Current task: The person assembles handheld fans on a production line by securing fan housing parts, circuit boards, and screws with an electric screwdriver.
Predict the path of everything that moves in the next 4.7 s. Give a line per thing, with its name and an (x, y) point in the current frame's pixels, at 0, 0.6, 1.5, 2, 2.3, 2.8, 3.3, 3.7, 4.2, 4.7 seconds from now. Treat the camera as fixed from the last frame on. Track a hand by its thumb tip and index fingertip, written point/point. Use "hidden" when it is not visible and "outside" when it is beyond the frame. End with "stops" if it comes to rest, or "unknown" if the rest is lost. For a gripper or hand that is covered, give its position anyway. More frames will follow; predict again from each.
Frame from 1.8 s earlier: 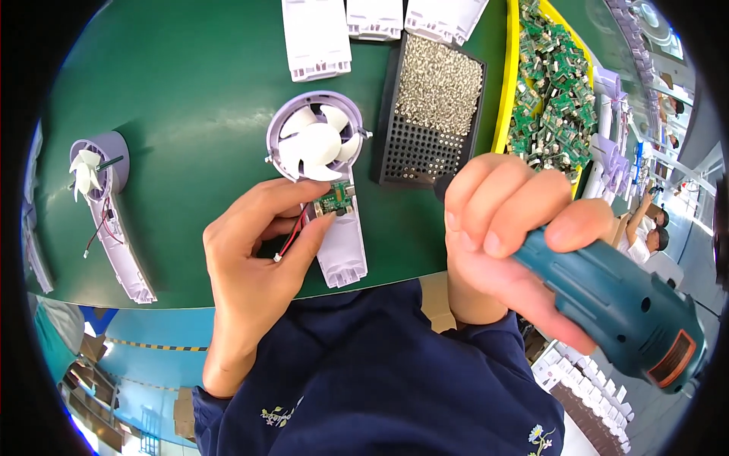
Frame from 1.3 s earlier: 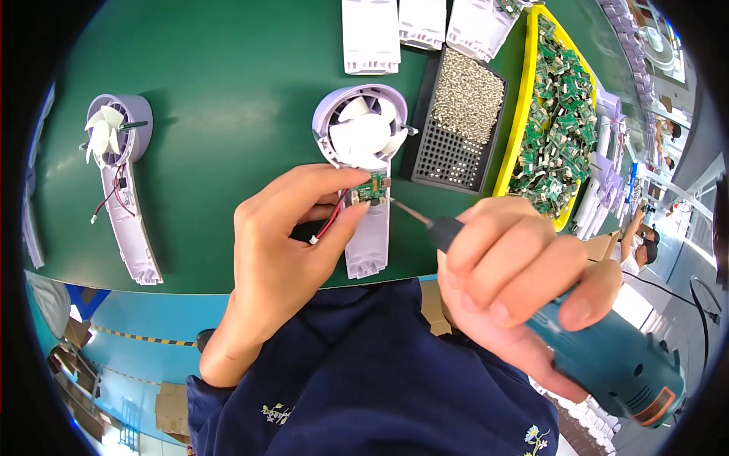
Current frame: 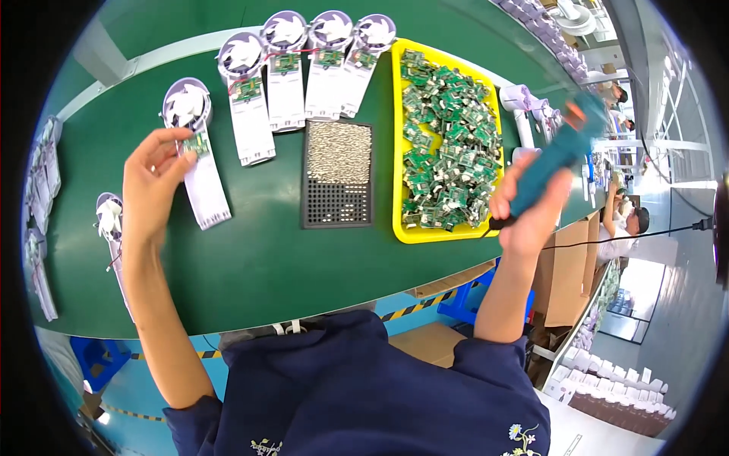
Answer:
teal electric screwdriver: (549, 165) (422, 105) (409, 274) (398, 236) (387, 241) (372, 244) (360, 242) (357, 237) (351, 236) (332, 236)
lilac handheld fan housing: (196, 146) (208, 100) (200, 96) stops
lilac handheld fan housing: (113, 242) (113, 242) (113, 242) (113, 242) (113, 242) (113, 242) (113, 242) (113, 242) (225, 257) (228, 252)
small green circuit board: hidden hidden (345, 268) (332, 282) (330, 295) (323, 300) (315, 292) (312, 286) (308, 283) (293, 279)
left hand: (190, 157)/(190, 137) (206, 107)/(205, 90) (327, 272)/(332, 226) (312, 298)/(296, 256) (311, 304)/(288, 264) (303, 307)/(273, 279) (297, 304)/(267, 273) (151, 288)/(111, 238) (246, 297)/(236, 258) (232, 270)/(231, 261)
right hand: (556, 173)/(516, 161) (432, 139)/(444, 115) (360, 269)/(362, 229) (335, 304)/(337, 259) (330, 309)/(328, 268) (324, 321)/(320, 271) (317, 314)/(313, 275) (312, 309)/(309, 266) (306, 304)/(304, 266) (301, 301)/(295, 265)

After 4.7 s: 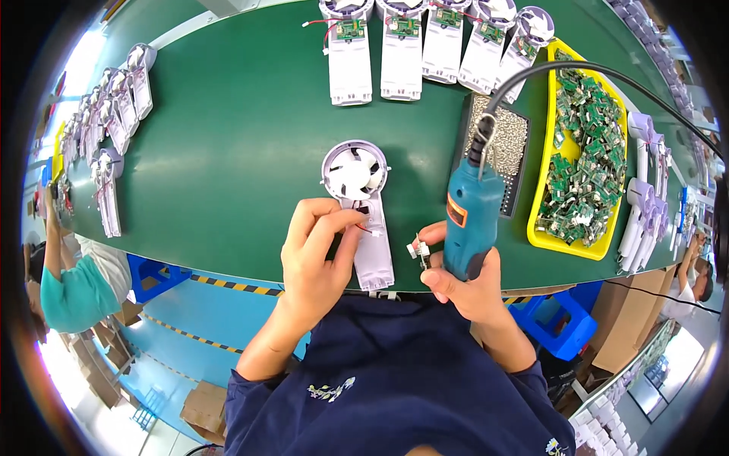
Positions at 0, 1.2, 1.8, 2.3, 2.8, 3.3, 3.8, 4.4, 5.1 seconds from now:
teal electric screwdriver: (472, 219) (415, 162) (405, 161) (395, 163) (625, 265) (610, 264) (601, 283) (567, 335) (549, 348)
lilac handheld fan housing: (362, 209) (366, 201) (362, 202) (364, 202) (420, 201) (426, 200) (433, 200) stops
small green circuit board: (419, 251) (376, 216) (373, 217) (370, 216) (421, 216) (429, 214) (436, 212) stops
left hand: (352, 226)/(356, 217) (356, 213)/(353, 198) (354, 217)/(354, 201) (364, 234)/(359, 204) (406, 228)/(407, 204) unknown
right hand: (420, 276)/(425, 237) (383, 215)/(402, 200) (381, 213)/(397, 196) (380, 213)/(399, 194) (630, 333)/(621, 226) (606, 335)/(588, 215) (582, 348)/(569, 231) (545, 395)/(553, 290) (518, 404)/(516, 293)

